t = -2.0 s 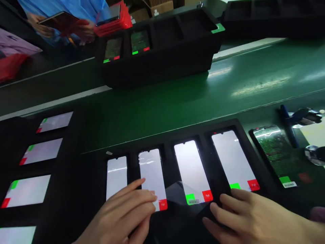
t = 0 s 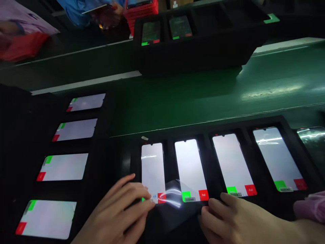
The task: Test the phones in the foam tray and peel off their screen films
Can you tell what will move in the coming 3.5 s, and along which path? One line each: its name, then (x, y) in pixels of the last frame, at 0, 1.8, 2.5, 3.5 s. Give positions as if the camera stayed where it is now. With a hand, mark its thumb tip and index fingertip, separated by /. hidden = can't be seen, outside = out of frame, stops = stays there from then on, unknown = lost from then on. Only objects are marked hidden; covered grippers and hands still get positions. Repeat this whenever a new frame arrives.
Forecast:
clear screen film: (153, 172) (153, 172) (146, 157) (138, 146)
left hand: (139, 207)/(154, 210) (100, 217)/(109, 212) (119, 161)/(125, 155) (119, 163)/(124, 159)
right hand: (210, 231)/(207, 227) (178, 229)/(166, 222) (149, 152)/(153, 153) (141, 145)/(152, 143)

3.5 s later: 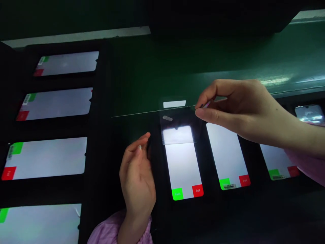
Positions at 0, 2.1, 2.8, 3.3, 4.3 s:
right hand: (190, 115)/(199, 115) outside/(317, 164) outside/(312, 127) outside (321, 147)/(306, 135)

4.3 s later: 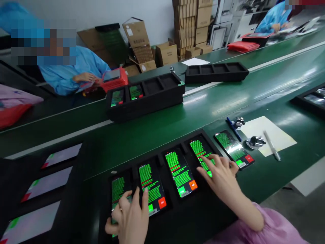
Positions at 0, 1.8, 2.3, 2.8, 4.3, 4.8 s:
smartphone: (119, 192) (119, 192) (119, 192) (119, 192) (148, 82) (153, 86)
smartphone: (203, 156) (203, 156) (203, 156) (204, 158) (166, 82) (169, 83)
left hand: (144, 192)/(141, 188) (107, 199)/(111, 198) unknown
right hand: (199, 166)/(201, 158) (224, 166)/(220, 167) (232, 173)/(223, 166) (194, 179)/(193, 173) (173, 60)/(170, 66) (199, 78)/(201, 74)

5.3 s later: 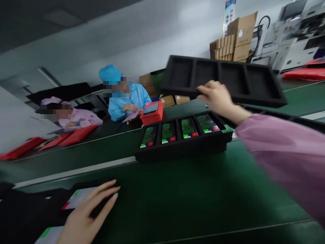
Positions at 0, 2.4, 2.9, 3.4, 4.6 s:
black foam tray: (222, 80) (179, 130) stops
right hand: (199, 98)/(197, 93) (206, 119)/(206, 120) outside outside unknown

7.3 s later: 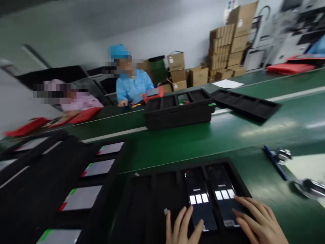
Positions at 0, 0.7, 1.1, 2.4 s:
left hand: (204, 233)/(200, 220) (198, 239)/(199, 219) (198, 240)/(200, 220) (197, 214)/(196, 195)

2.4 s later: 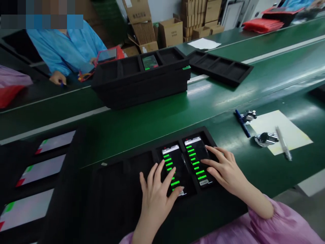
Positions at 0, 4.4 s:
right hand: (207, 168)/(201, 162) (206, 64)/(196, 58)

